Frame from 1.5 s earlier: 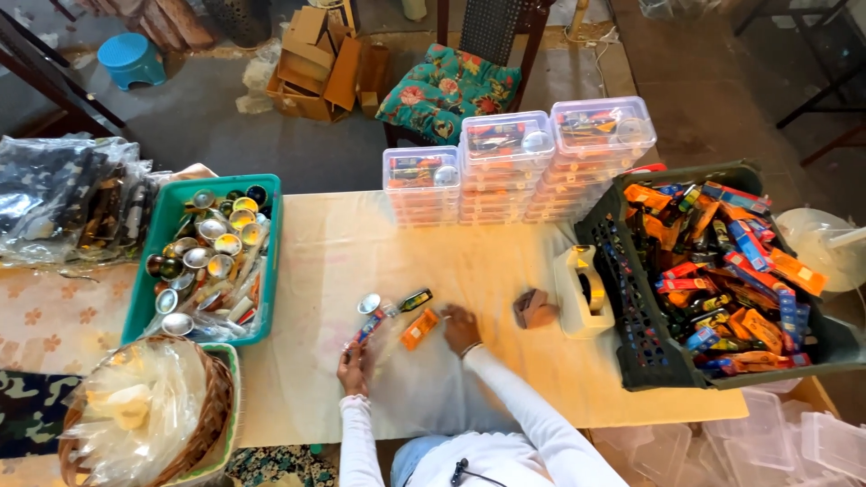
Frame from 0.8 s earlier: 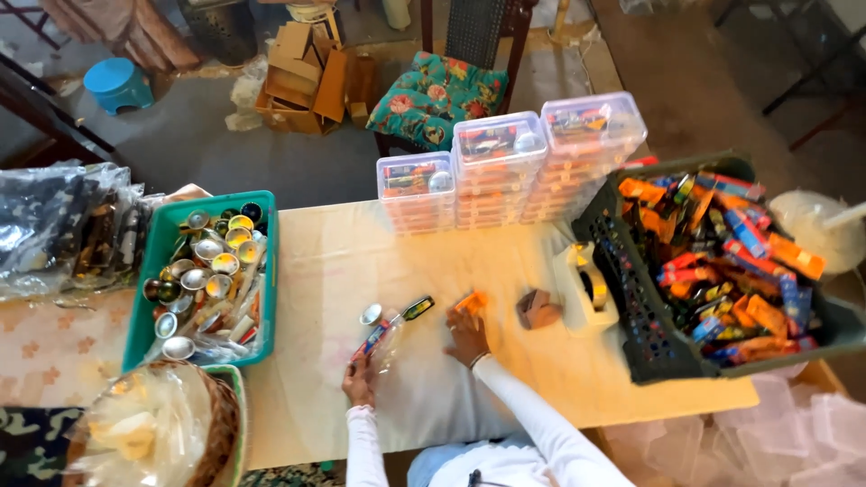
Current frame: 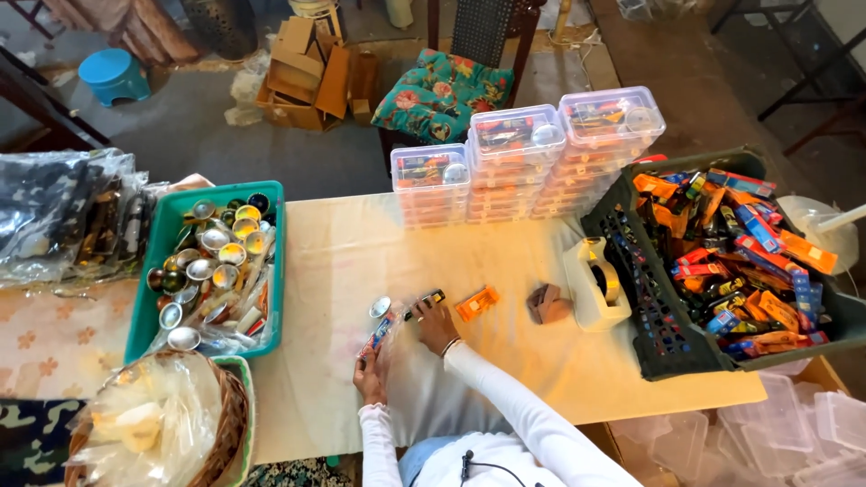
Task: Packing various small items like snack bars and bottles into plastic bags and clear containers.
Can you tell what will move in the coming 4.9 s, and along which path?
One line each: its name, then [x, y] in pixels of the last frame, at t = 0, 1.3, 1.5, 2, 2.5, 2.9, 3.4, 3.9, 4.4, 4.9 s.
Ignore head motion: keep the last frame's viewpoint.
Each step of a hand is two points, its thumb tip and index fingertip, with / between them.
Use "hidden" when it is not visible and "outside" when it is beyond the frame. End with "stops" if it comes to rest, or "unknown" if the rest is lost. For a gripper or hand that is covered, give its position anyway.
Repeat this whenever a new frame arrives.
orange packet: [476, 303] [476, 303] [476, 303] [476, 303] [476, 303] [476, 303] [476, 303] [503, 297] [504, 310] [482, 342]
small dark bottle: [428, 302] [497, 288] [486, 302] [454, 319] [445, 323] [441, 322] [418, 322] [430, 325] [435, 326] [444, 326]
red and blue small carton: [380, 331] [437, 308] [434, 309] [440, 313] [440, 313] [438, 311] [413, 312] [425, 314] [431, 315] [443, 316]
small clear plastic bag: [387, 338] [452, 324] [452, 324] [452, 328] [451, 328] [447, 325] [433, 325] [444, 325] [449, 329] [453, 330]
left hand: [366, 347]/[370, 343] [423, 319]/[425, 314] [422, 320]/[425, 315] [437, 325]/[431, 314] [441, 332]/[421, 309] [443, 335]/[420, 307] [417, 327]/[401, 315] [433, 335]/[405, 315] [437, 337]/[410, 315] [445, 339]/[425, 315]
right hand: [421, 339]/[413, 305] [512, 293]/[517, 282] [506, 299]/[512, 287] [483, 314]/[484, 303] [484, 313]/[479, 312] [477, 316]/[475, 309] [488, 311]/[493, 302] [487, 312]/[484, 302] [504, 300]/[504, 295] [483, 318]/[477, 317]

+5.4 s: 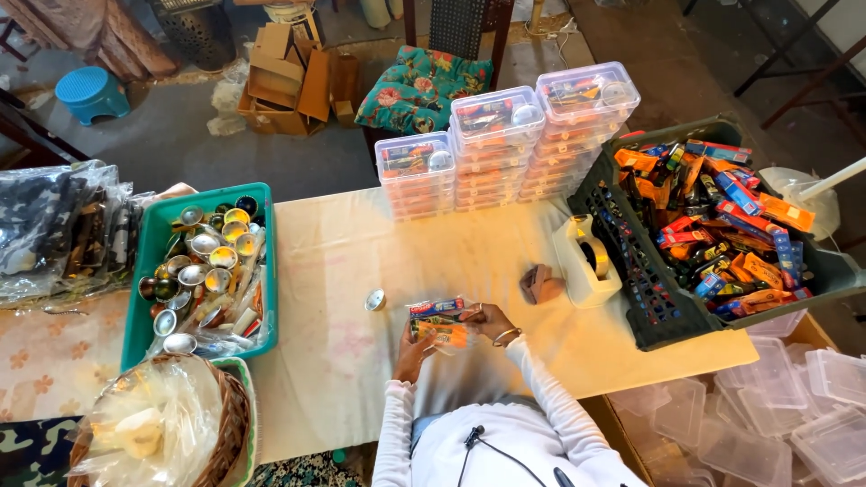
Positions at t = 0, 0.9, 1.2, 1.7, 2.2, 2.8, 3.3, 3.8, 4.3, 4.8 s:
small dark bottle: [438, 319] [438, 324] [440, 323] [445, 326] [460, 322] [460, 321] [459, 319] stops
red and blue small carton: [437, 307] [435, 310] [440, 310] [447, 314] [475, 316] [475, 312] [471, 307] [467, 314] stops
left hand: [434, 331]/[425, 315] [432, 333]/[428, 320] [439, 336]/[434, 323] [432, 336]/[437, 326] [418, 322]/[434, 313] [431, 320]/[432, 314] [428, 317]/[431, 316] [425, 317]/[428, 311] [423, 320]/[426, 312] [421, 322]/[426, 318]
right hand: [467, 326]/[462, 313] [469, 333]/[465, 325] [465, 333]/[468, 322] [465, 325]/[473, 287] [461, 331]/[461, 317] [469, 311]/[466, 303] [470, 320]/[469, 296] [476, 307]/[472, 303] [477, 305]/[475, 294] [481, 305]/[475, 304]

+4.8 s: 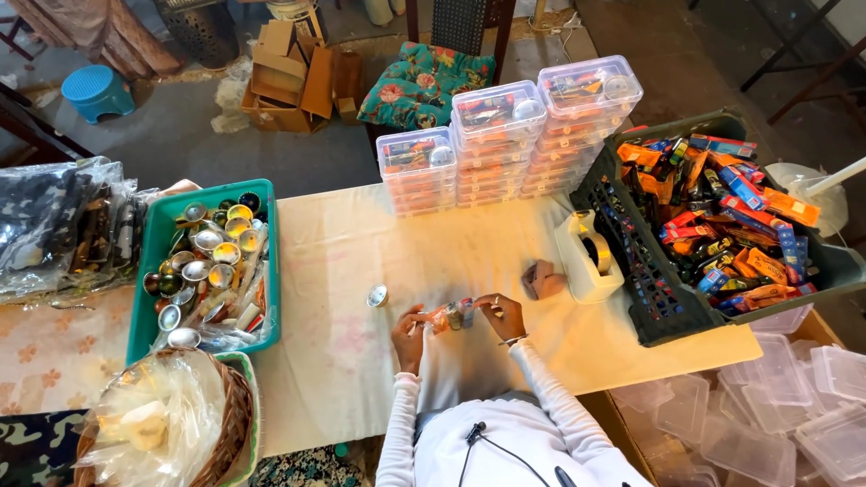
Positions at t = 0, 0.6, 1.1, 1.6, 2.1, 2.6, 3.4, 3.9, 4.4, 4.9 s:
orange packet: [440, 321] [437, 318] [456, 306] [453, 313] [441, 312] [439, 313] [446, 270] [462, 269] stops
small dark bottle: [455, 318] [452, 315] [472, 306] [467, 310] [458, 310] [457, 310] [464, 271] [479, 268] stops
red and blue small carton: [467, 313] [464, 311] [486, 306] [478, 308] [472, 307] [469, 309] [477, 268] [491, 269] stops
small clear plastic bag: [451, 315] [450, 312] [465, 304] [462, 309] [454, 308] [452, 310] [458, 271] [475, 272] stops
left hand: [422, 321]/[427, 317] [423, 312]/[412, 305] [403, 310]/[406, 309] [431, 304]/[433, 308] [428, 310]/[425, 308] [428, 314]/[424, 312] [422, 281]/[427, 276] [421, 310]/[418, 308] [450, 304]/[460, 315] [450, 312]/[458, 314]
right hand: [482, 304]/[476, 303] [479, 307]/[472, 303] [498, 301]/[493, 296] [492, 308]/[487, 303] [488, 306]/[483, 301] [480, 311]/[483, 295] [485, 275]/[490, 273] [498, 300]/[500, 299] [499, 301]/[488, 313] [498, 295]/[490, 298]

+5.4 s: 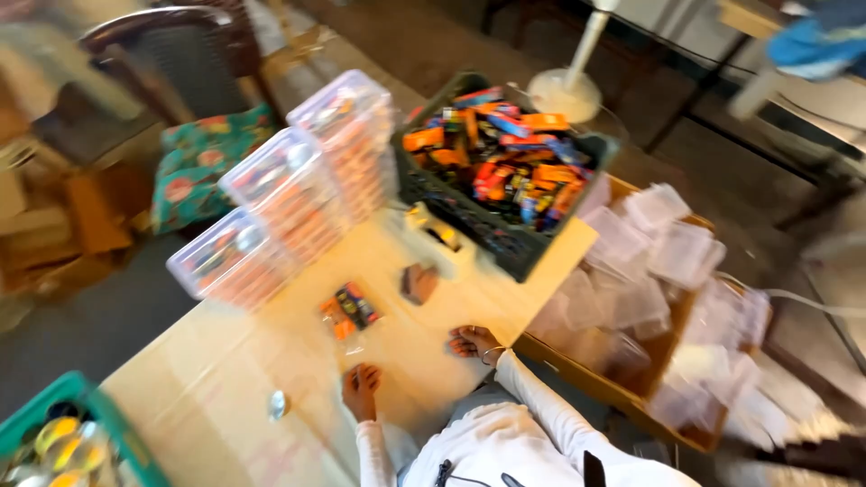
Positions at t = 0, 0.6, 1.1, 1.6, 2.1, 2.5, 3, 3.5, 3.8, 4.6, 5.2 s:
clear plastic lidded container: hidden hidden hidden hidden [641, 286] [601, 258] [352, 349] [341, 362] [339, 363] [332, 351] [340, 355]
right hand: [461, 327]/[452, 331] [516, 340]/[509, 343] [553, 300]/[550, 300] [543, 296]/[544, 291] [580, 317]/[598, 322] [503, 297]/[498, 292] [377, 316]/[380, 323] [377, 364]/[372, 340] [377, 382]/[362, 356] [353, 313]/[351, 304] [366, 302]/[367, 287]

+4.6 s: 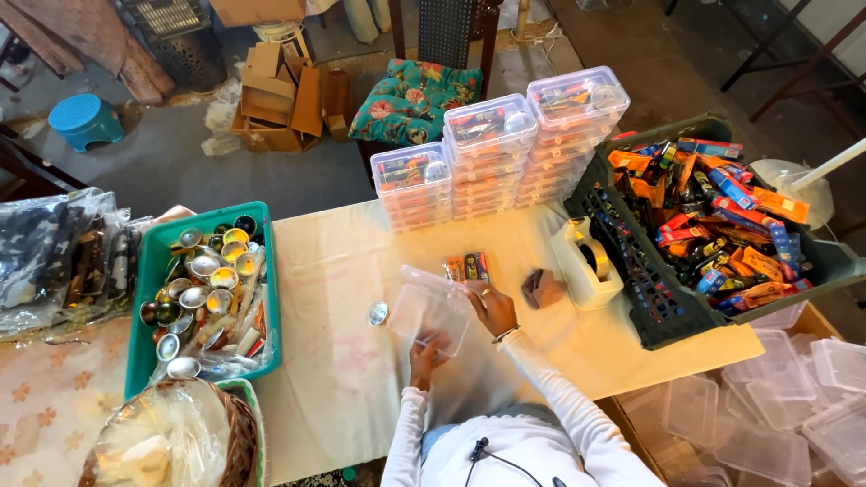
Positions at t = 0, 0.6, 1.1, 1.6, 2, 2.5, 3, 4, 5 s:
orange packet: [453, 271] [453, 271] [453, 271] [486, 297] [512, 287] hidden hidden [477, 324] [471, 319]
small dark bottle: [471, 268] [471, 268] [471, 268] [499, 287] [513, 280] [473, 306] [480, 301] [459, 332] [451, 325]
red and blue small carton: [483, 266] [483, 266] [483, 266] [510, 281] [517, 269] [470, 289] [478, 286] [441, 321] [433, 326]
small clear plastic bag: [468, 271] [468, 271] [468, 271] [498, 290] [516, 279] [472, 299] [480, 295] [457, 325] [453, 322]
clear plastic lidded container: [430, 313] [433, 320] [418, 326] [425, 319] [450, 318] [433, 306] [440, 315] stops
left hand: [434, 336]/[429, 327] [439, 347]/[434, 331] [434, 349]/[430, 334] [438, 337]/[436, 332] [497, 351]/[506, 370] [431, 326]/[426, 312] [458, 335]/[453, 320] [443, 326]/[442, 318] [432, 322]/[436, 314]
right hand: [466, 292]/[469, 284] [478, 290]/[484, 277] [489, 293]/[497, 295] [517, 287]/[520, 286] [524, 282]/[536, 275] [483, 294]/[490, 283] [490, 295]/[496, 283] [464, 330]/[465, 311] [479, 310]/[477, 298]

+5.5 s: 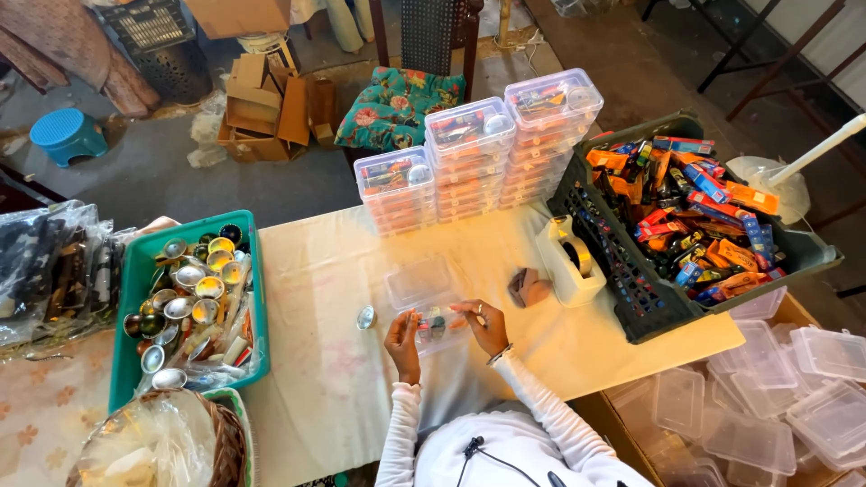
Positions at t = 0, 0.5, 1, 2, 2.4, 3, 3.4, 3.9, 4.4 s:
orange packet: [455, 322] [448, 331] [450, 333] [454, 328] [451, 328] [446, 329] [436, 344] stops
red and blue small carton: [421, 325] [415, 334] [420, 338] [423, 339] [417, 342] [429, 308] [427, 313] stops
small clear plastic bag: [437, 321] [433, 330] [436, 334] [439, 333] [422, 341] [437, 317] [432, 329] stops
left hand: [412, 317]/[410, 309] [406, 320]/[400, 315] [410, 329]/[416, 326] [425, 339]/[420, 325] [422, 343]/[416, 330] [402, 345]/[395, 333] [412, 344]/[403, 333] stops
right hand: [465, 311]/[456, 305] [456, 323]/[448, 309] [458, 322]/[451, 315] [464, 315]/[472, 312] [426, 358]/[417, 327] [439, 308]/[443, 293] [444, 306]/[446, 312] [440, 309]/[447, 307] [445, 310]/[456, 287]

